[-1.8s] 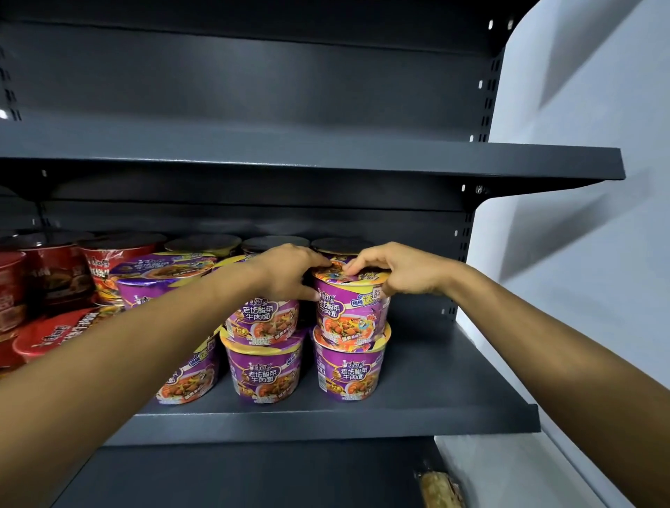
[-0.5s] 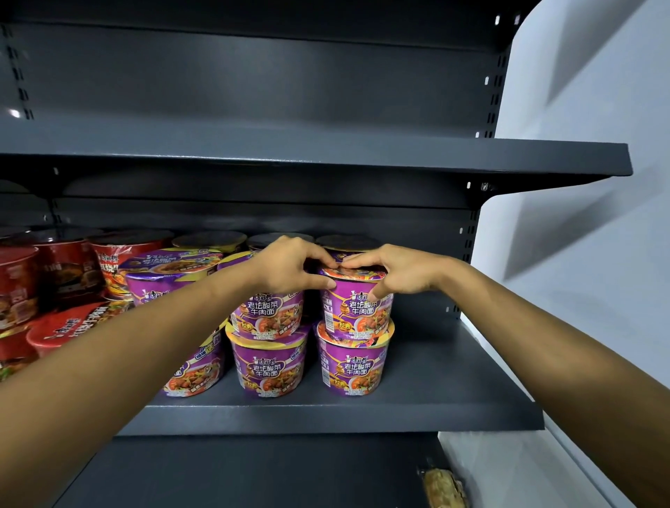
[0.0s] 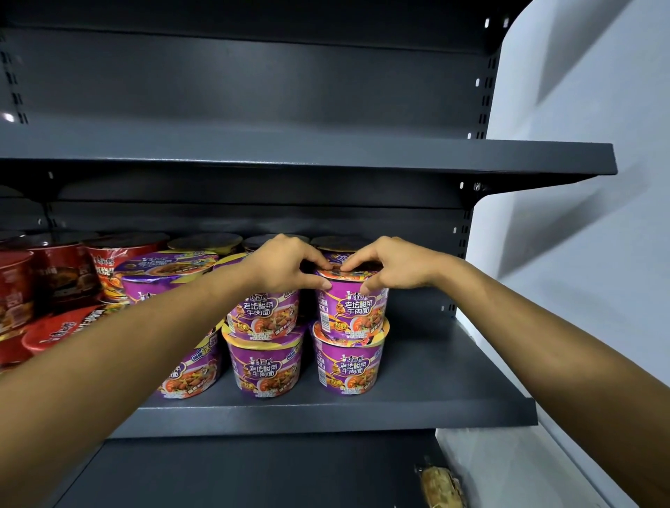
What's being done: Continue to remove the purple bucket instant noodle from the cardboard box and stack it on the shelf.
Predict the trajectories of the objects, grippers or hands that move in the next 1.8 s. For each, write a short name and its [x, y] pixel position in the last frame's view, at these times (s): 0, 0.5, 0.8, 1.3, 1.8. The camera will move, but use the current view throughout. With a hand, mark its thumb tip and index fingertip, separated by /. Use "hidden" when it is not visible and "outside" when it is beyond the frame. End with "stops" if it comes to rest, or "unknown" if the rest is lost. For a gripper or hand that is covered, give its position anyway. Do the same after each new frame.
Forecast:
left hand: [330, 284]/[332, 263] [325, 281]/[333, 259] [303, 248]/[316, 235] [157, 278]/[172, 268] outside
right hand: [357, 288]/[337, 266] [350, 289]/[334, 264] [327, 250]/[317, 242] [166, 272]/[161, 268] outside

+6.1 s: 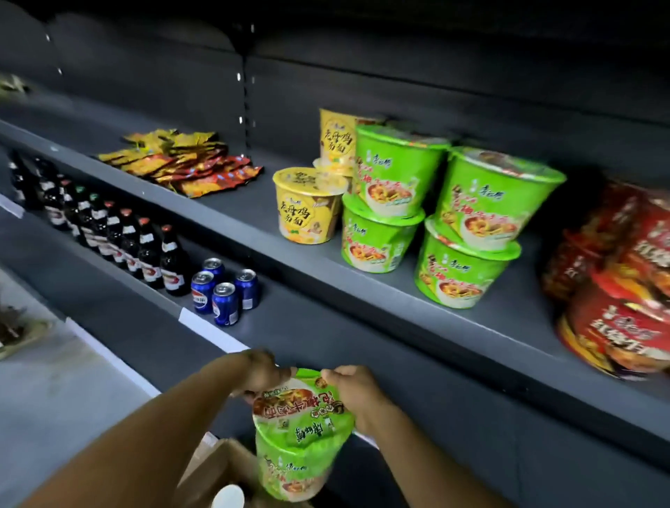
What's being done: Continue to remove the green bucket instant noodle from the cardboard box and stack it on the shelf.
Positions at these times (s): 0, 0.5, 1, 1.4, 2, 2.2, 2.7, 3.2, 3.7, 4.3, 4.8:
green noodle bucket: [299, 435] [376, 403] [453, 261] [471, 101] [539, 99] [547, 113] [541, 117] [528, 115] [534, 115] [534, 117] [534, 111]
left hand: [297, 364]/[268, 387] [396, 338]/[373, 371] [448, 170]/[424, 209] [430, 35]/[417, 93] [490, 17]/[487, 68] [484, 70]/[492, 87] [526, 89]/[521, 54] [508, 84]/[500, 41] [528, 75]/[515, 50] [518, 58]/[511, 49] [446, 76]/[452, 84]
right hand: [318, 373]/[319, 387] [384, 316]/[384, 323] [457, 156]/[449, 153] [496, 107]/[520, 16] [613, 85]/[607, 33] [654, 86]/[632, 45] [546, 139]/[606, 61] [549, 130]/[568, 54] [561, 91]/[573, 59] [580, 76]/[581, 53] [636, 94]/[656, 88]

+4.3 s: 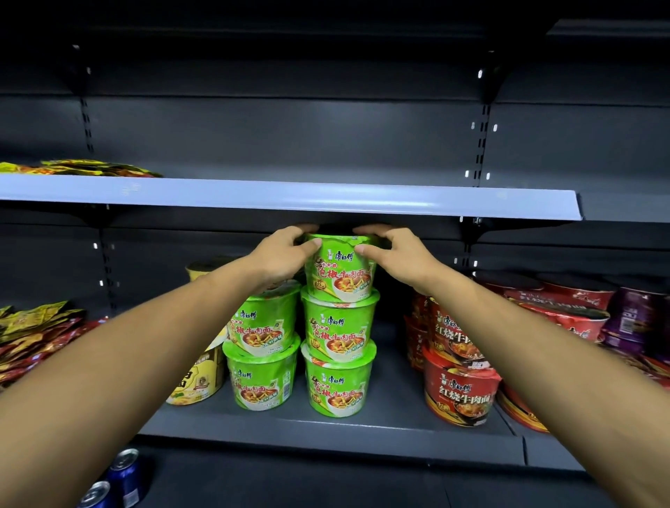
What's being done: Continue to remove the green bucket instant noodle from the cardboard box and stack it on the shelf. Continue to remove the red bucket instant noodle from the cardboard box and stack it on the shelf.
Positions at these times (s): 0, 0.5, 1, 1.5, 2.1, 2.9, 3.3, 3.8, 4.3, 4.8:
left hand: [319, 237]/[316, 227] [278, 251]/[284, 254] [265, 304]/[276, 309] [204, 404]/[193, 434] outside outside outside outside outside outside
right hand: [355, 245]/[353, 228] [388, 249]/[398, 241] [308, 317]/[310, 328] [222, 446]/[223, 468] outside outside outside outside outside outside

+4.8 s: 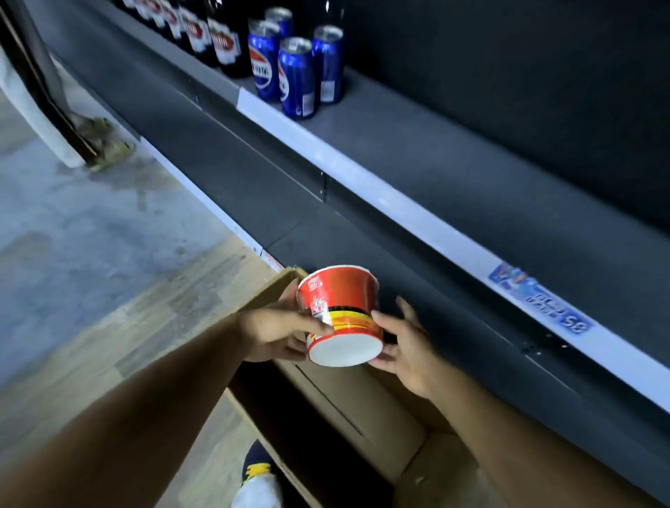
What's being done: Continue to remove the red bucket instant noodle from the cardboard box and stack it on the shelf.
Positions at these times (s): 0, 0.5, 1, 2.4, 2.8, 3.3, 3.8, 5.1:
red noodle bucket: [341, 316] [424, 234] hidden hidden hidden hidden hidden hidden
left hand: [336, 342]/[328, 291] [480, 159]/[394, 169] unknown
right hand: [369, 314]/[390, 297] [521, 219]/[500, 183] unknown

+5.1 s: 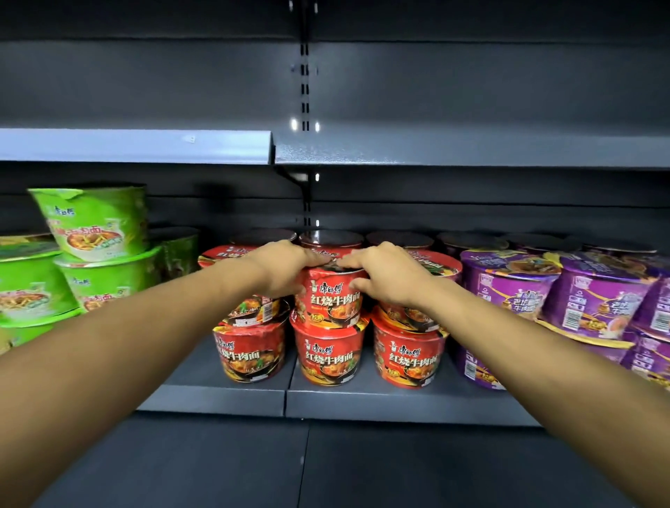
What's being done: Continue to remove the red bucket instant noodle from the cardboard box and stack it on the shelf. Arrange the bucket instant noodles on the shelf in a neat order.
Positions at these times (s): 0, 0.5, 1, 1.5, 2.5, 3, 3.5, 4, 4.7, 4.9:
red noodle bucket: [330, 293] [331, 292] [348, 287] stops
yellow noodle bucket: hidden hidden [19, 247] [19, 247] [19, 247] [19, 247] [19, 247] [33, 248] [9, 244] [45, 237]
yellow noodle bucket: hidden hidden hidden [13, 281] [13, 281] [13, 281] [13, 281] [18, 280] outside hidden
left hand: [305, 288]/[332, 250] [307, 284]/[333, 252] [165, 242]/[164, 229] [39, 294]/[23, 265] [32, 341]/[34, 292] [36, 338]/[34, 293] unknown
right hand: [347, 280]/[331, 254] [337, 275]/[334, 261] [220, 273]/[214, 257] [110, 325]/[136, 294] [95, 340]/[162, 279] [111, 339]/[164, 282] [101, 339]/[141, 284] [102, 338]/[117, 281] [102, 338]/[110, 284] [99, 337]/[107, 280]

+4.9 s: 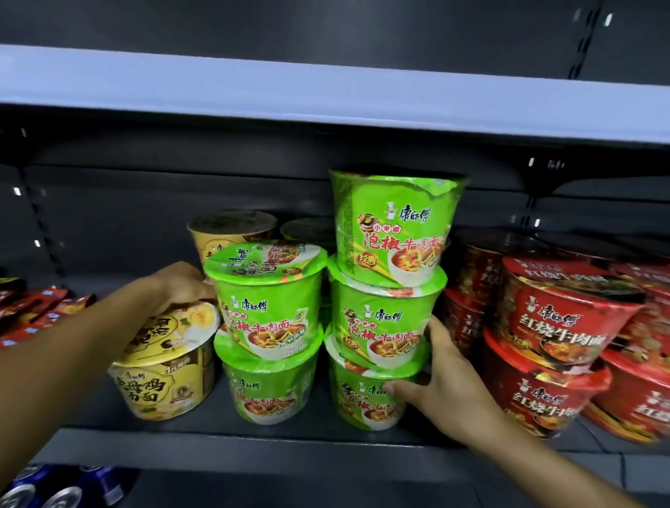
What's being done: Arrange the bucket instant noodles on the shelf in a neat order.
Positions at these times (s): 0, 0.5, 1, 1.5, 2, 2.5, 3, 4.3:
green noodle bucket: [395, 228] [395, 228] [395, 228] [395, 228] [395, 229] [390, 226] [394, 227] [464, 233]
green noodle bucket: [383, 318] [383, 318] [383, 318] [383, 318] [385, 319] [381, 317] [383, 319] [450, 323]
green noodle bucket: [372, 392] [372, 392] [372, 392] [373, 395] [374, 392] [372, 390] [375, 394] [438, 401]
left hand: [220, 293]/[211, 296] [214, 294]/[212, 294] [160, 218]/[154, 196] [354, 391]/[349, 381] [354, 358]/[329, 327] [348, 363]/[336, 326] [354, 373]/[350, 364] [422, 370]/[418, 354]
right hand: [378, 387]/[399, 309] [378, 384]/[398, 310] [379, 381]/[405, 326] [389, 379]/[413, 345] [393, 356]/[433, 295] [410, 349]/[417, 316] [421, 376]/[419, 362] [493, 396]/[491, 382]

